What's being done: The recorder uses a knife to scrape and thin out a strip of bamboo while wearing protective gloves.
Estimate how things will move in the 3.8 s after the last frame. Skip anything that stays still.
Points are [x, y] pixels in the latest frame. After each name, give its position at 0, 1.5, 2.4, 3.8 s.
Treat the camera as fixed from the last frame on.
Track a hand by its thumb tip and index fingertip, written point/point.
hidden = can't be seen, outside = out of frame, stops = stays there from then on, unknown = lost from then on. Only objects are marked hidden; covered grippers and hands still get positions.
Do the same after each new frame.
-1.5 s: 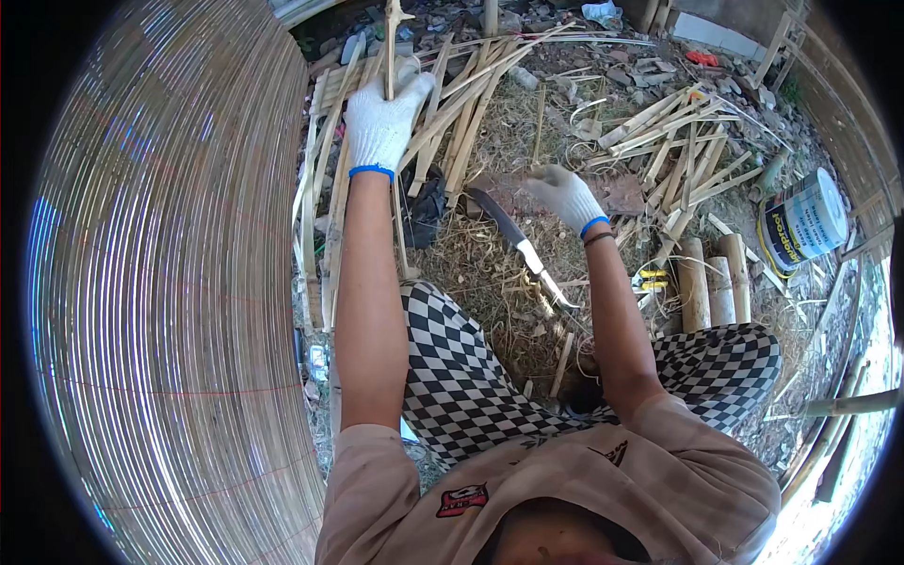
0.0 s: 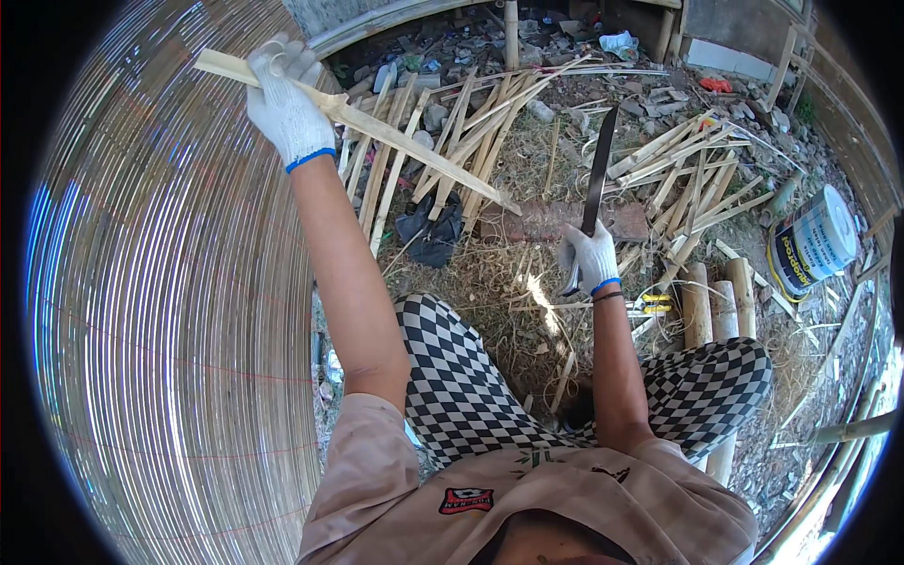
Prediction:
long bamboo strip with a knot: [370, 127] [403, 91] [405, 93] [397, 112]
long dark-bladed knife: [592, 212] [419, 96] [449, 127] [509, 183]
left hand: [263, 53]/[260, 54] outside/[340, 1] outside/[318, 12] [254, 14]/[277, 29]
right hand: [568, 227]/[571, 231] [428, 137]/[445, 120] [461, 163]/[471, 154] [509, 210]/[514, 207]

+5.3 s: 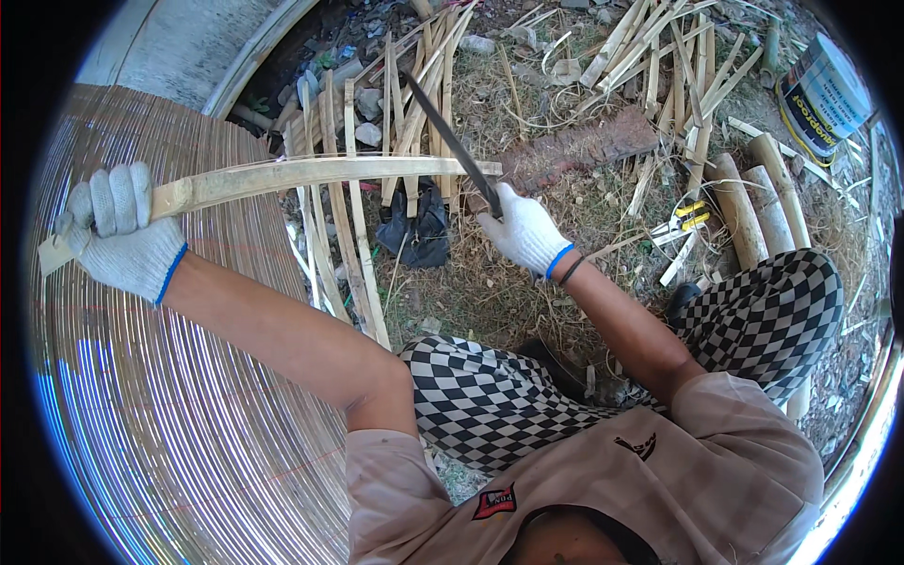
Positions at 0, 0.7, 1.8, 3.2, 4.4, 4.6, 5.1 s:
long bamboo strip with a knot: [290, 174] [301, 191] [318, 176] [232, 189] [260, 175] [280, 171] [294, 194]
long dark-bladed knife: [477, 178] [439, 166] [524, 178] [330, 128] [402, 171] [440, 166] [443, 175]
left hand: [72, 207]/[95, 240] [87, 230]/[108, 259] [74, 224]/[95, 249] unknown
right hand: [485, 218]/[500, 201] [454, 204]/[459, 196] [525, 209]/[533, 201] [356, 153]/[372, 114] [435, 197]/[439, 182] [459, 195]/[463, 184] [462, 208]/[464, 196]

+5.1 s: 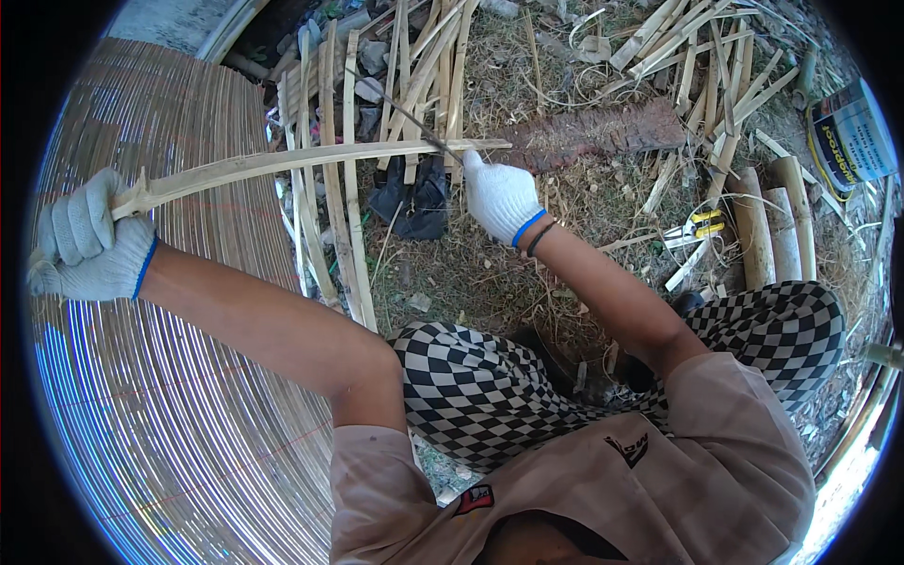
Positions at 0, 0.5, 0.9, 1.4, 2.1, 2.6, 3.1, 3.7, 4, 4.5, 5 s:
long bamboo strip with a knot: [275, 161] [274, 174] [284, 158] [279, 174] [217, 148] [195, 128] [217, 118] [230, 129] [230, 126] [223, 128] [261, 93]
long dark-bladed knife: [445, 148] [432, 165] [488, 145] [463, 160] [516, 164] [357, 69] [288, 15] [303, 52] [298, 45] [339, 79] [429, 104]
right hand: [463, 186]/[466, 173] [466, 183]/[474, 174] [481, 176]/[492, 173] [497, 191]/[502, 183] [525, 180]/[534, 182] [387, 105]/[410, 90] [291, 39]/[326, 6] [321, 77]/[353, 61] [317, 75]/[347, 63] [366, 103]/[391, 89] [425, 138]/[443, 133]

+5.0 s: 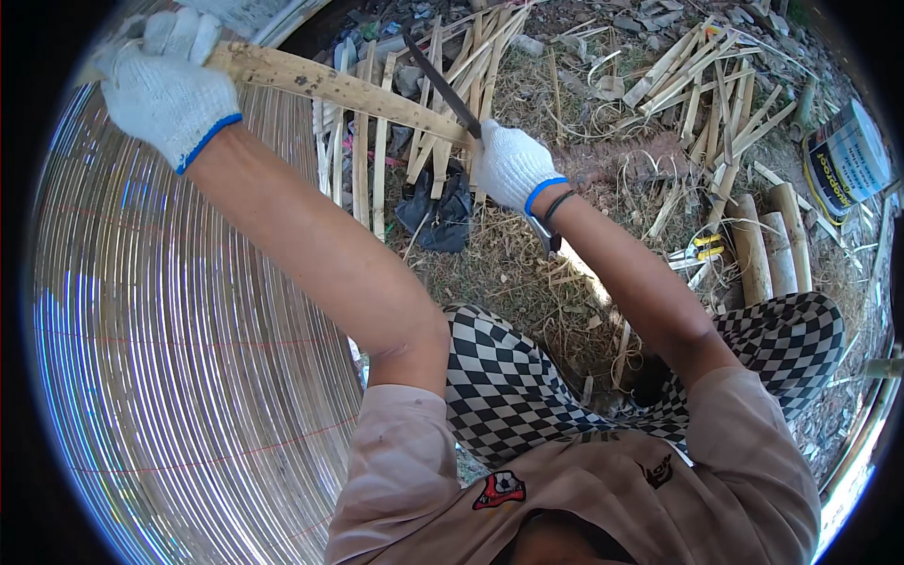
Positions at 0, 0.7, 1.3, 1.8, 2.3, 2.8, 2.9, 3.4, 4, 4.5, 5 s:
long bamboo strip with a knot: [325, 83] [320, 170] [326, 167] [324, 173] [316, 183] [321, 182] [319, 179] [320, 191] [328, 188] [330, 181] [327, 169]
long dark-bladed knife: [468, 120] [470, 168] [499, 171] [530, 183] [493, 184] [511, 178] [519, 186] [513, 183] [518, 190] [532, 196] [502, 180]
left hand: [121, 62]/[139, 44] [90, 175]/[104, 193] [89, 169]/[102, 184] [73, 188]/[98, 197] [53, 212]/[84, 222] [61, 208]/[94, 209] [59, 219]/[90, 219] [60, 247]/[94, 245] [63, 258]/[93, 256] [68, 271]/[103, 244] [57, 200]/[90, 217]
right hand: [463, 149]/[477, 148] [488, 195]/[494, 188] [514, 197]/[519, 190] [530, 205]/[537, 202] [513, 208]/[519, 203] [527, 205]/[530, 201] [528, 210]/[533, 206] [527, 212]/[534, 209] [535, 217]/[538, 215] [539, 213]/[543, 216] [522, 198]/[529, 206]

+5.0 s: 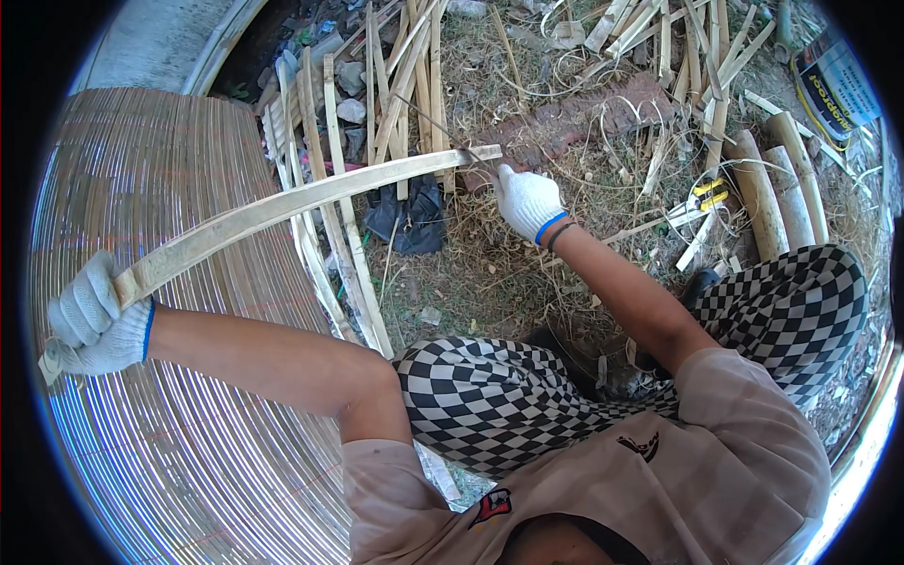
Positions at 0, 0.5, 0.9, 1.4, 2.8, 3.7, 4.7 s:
long bamboo strip with a knot: [275, 208] [279, 197] [278, 202] [241, 175] [202, 177] [221, 212] [274, 133]
long dark-bladed knife: [477, 158] [495, 156] [526, 164] [539, 157] [375, 116] [473, 138] [343, 117]
right hand: [502, 175]/[513, 180] [516, 186]/[519, 185] [531, 182]/[539, 185] [541, 168]/[548, 167] [377, 120]/[395, 97] [473, 147]/[488, 133] [356, 147]/[378, 124]

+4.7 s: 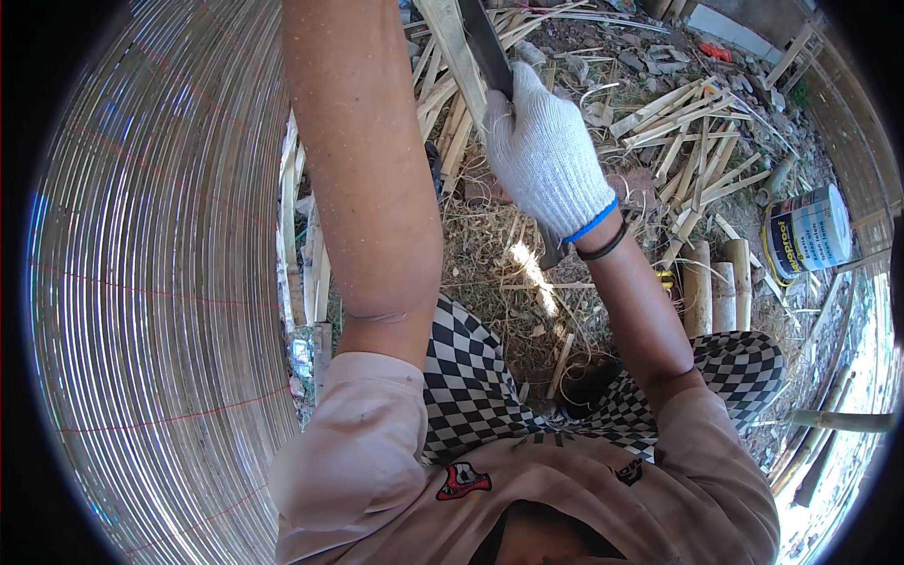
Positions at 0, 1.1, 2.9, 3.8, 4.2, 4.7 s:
long bamboo strip with a knot: [452, 42] [351, 34] [289, 122] [322, 104] [347, 68] [335, 44]
long dark-bladed knife: [497, 73] [456, 118] [460, 172] [515, 206] [532, 223] [521, 204]
right hand: [495, 99]/[514, 96] [470, 158]/[484, 152] [479, 195]/[485, 199] [516, 218]/[521, 227] [528, 231]/[532, 232] [527, 213]/[526, 215]

